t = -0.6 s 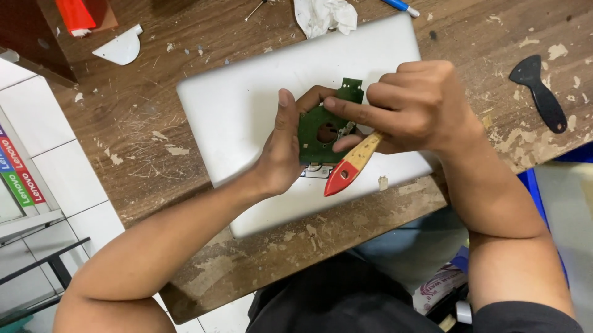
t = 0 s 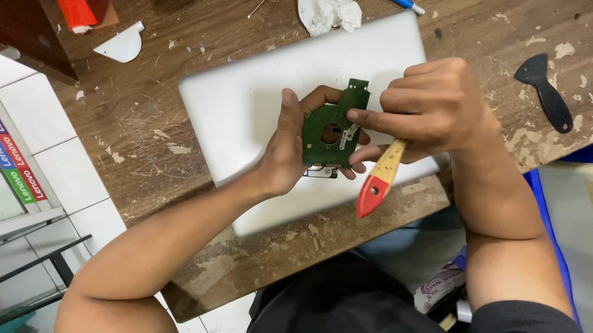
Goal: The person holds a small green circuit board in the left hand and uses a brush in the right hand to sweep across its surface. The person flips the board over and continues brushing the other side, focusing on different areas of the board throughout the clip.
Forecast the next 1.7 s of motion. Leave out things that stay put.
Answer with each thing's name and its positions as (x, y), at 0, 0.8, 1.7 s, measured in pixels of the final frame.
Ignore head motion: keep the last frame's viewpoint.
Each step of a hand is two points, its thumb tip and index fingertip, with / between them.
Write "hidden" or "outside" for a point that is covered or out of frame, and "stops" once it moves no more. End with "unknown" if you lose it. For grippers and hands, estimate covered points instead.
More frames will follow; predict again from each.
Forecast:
wooden brush with red-tipped handle: (392, 157) (420, 150) (390, 157)
left hand: (285, 96)/(354, 112) (279, 98)/(354, 116) (277, 100)/(341, 108)
right hand: (353, 166)/(350, 113) (367, 133)/(356, 113) (350, 131)/(364, 125)

